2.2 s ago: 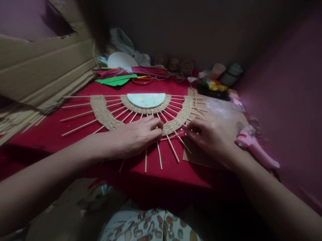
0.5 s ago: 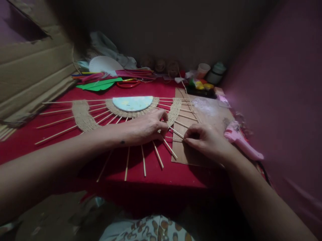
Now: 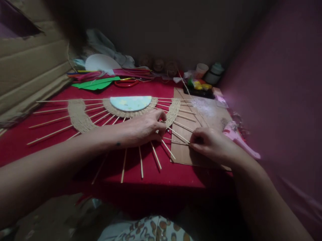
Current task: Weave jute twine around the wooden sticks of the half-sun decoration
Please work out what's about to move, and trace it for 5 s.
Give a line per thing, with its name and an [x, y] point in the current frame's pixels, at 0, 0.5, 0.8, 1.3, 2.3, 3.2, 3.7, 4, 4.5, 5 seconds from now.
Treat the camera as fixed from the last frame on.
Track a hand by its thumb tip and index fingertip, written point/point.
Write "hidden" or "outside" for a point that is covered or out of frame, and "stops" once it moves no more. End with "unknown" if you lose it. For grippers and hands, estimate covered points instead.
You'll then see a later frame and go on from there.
half-sun decoration with wooden sticks: [130, 116] [129, 116] [129, 115] [129, 115] [131, 117] [138, 117] [132, 114] stops
jute twine strand: [190, 145] [188, 126] [179, 116] [179, 121] [182, 94] [183, 101] [183, 116] [185, 123] [184, 120] [192, 137]
left hand: [162, 137]/[157, 138] [161, 137]/[158, 138] [159, 136]/[162, 130] [165, 133]/[169, 131] unknown
right hand: [196, 145]/[191, 148] [192, 123]/[190, 127] [182, 116]/[180, 118] [182, 118]/[179, 121] [183, 121]/[184, 126] [180, 135]/[179, 139] [174, 137]/[170, 138] [182, 139]/[175, 140] [181, 132]/[179, 134] [197, 135]/[193, 138]

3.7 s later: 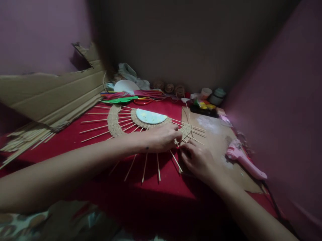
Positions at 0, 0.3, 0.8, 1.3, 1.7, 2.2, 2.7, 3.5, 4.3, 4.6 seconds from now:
jute twine strand: [191, 132] [193, 138] [192, 135] [199, 152] [203, 152] [197, 133] [201, 137] [208, 129] [207, 125] [197, 120]
left hand: [176, 144]/[177, 144] [177, 148]/[178, 147] [179, 149]/[179, 146] [178, 143]/[178, 145] [178, 142]/[176, 144] [179, 147]/[177, 147] [177, 145]/[176, 145] [178, 146]/[177, 146] stops
right hand: [183, 149]/[179, 151] [190, 152]/[184, 153] [189, 146]/[187, 148] [203, 150]/[200, 153] [209, 152]/[204, 154] [201, 131]/[198, 134] [202, 135]/[203, 138] [208, 128]/[208, 129] [206, 126]/[207, 127] [196, 122]/[197, 123]

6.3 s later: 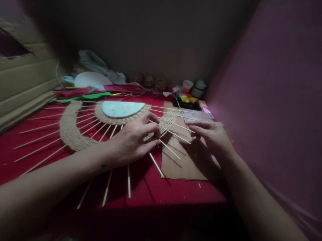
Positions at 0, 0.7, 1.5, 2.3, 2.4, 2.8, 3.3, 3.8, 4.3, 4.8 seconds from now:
half-sun decoration with wooden sticks: [120, 123] [123, 128] [135, 130] [135, 131] [134, 132] [122, 115] [117, 122] [115, 122] [114, 118] [114, 114]
jute twine strand: [187, 123] [179, 118] [180, 121] [186, 143] [187, 145] [177, 130] [172, 116] [161, 121] [160, 124] [144, 113]
left hand: [160, 139]/[158, 140] [159, 140]/[157, 141] [179, 127]/[179, 125] [176, 125]/[176, 125] [176, 125]/[176, 125] [174, 127]/[176, 126] [172, 128]/[170, 130] [162, 120]/[158, 127] [160, 126]/[158, 133] [146, 123]/[145, 129]
right hand: [189, 126]/[186, 124] [176, 137]/[170, 131] [180, 135]/[174, 130] [190, 142]/[187, 145] [192, 142]/[191, 145] [180, 132]/[179, 138] [173, 114]/[172, 119] [181, 124]/[177, 118] [177, 124]/[171, 124] [151, 119]/[151, 120]

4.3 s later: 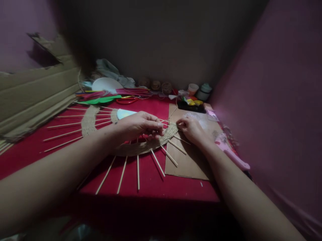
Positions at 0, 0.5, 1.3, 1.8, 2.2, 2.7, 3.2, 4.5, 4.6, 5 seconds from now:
half-sun decoration with wooden sticks: [123, 118] [123, 115] [135, 112] [139, 112] [141, 121] [141, 128] stops
jute twine strand: [165, 125] [150, 114] [151, 113] [155, 118] [164, 132] [180, 144] [154, 90] [172, 142] [172, 142] [176, 146]
left hand: [165, 126]/[162, 133] [152, 122]/[151, 128] [154, 121]/[153, 126] [157, 125]/[154, 132] [167, 141]/[162, 148] [186, 157]/[183, 161] [145, 63]/[149, 56] [168, 144]/[165, 148] [168, 144]/[166, 147] [173, 150]/[170, 152]
right hand: [181, 125]/[176, 125] [156, 120]/[156, 121] [155, 113]/[154, 114] [187, 128]/[182, 129] [183, 134]/[177, 133] [179, 140]/[176, 143] [178, 138]/[177, 143] [181, 139]/[176, 134] [182, 138]/[177, 137] [181, 139]/[176, 142]

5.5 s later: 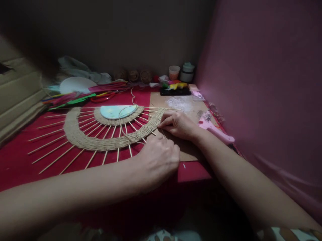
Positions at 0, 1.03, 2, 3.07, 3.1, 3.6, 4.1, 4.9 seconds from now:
half-sun decoration with wooden sticks: [118, 125] [114, 122] [113, 127] [115, 127] [114, 127] [113, 126] [111, 127] [107, 128]
jute twine strand: [126, 133] [118, 119] hidden [111, 148] [111, 148] hidden hidden [78, 131]
left hand: [167, 151]/[167, 154] [131, 143]/[129, 149] unknown
right hand: [162, 127]/[157, 131] [154, 133]/[147, 136] [144, 146]/[143, 151] [131, 152]/[134, 157] [131, 152]/[134, 157] [137, 150]/[134, 157] [136, 149]/[132, 153] [107, 150]/[103, 159]

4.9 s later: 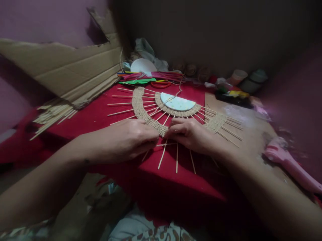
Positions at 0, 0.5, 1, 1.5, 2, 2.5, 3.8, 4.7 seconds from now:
half-sun decoration with wooden sticks: [176, 115] [176, 116] [176, 116] [175, 113] [174, 114] [172, 114] [170, 115] [168, 112]
jute twine strand: [159, 110] [159, 109] [159, 108] [159, 107] [157, 109] [137, 135] hidden [138, 99]
right hand: [170, 135]/[165, 142] [165, 146]/[165, 146] [168, 140]/[169, 144] [179, 131]/[171, 131] [171, 134]/[162, 132] [168, 133]/[161, 132] [142, 132]/[144, 132] [147, 132]/[136, 123]

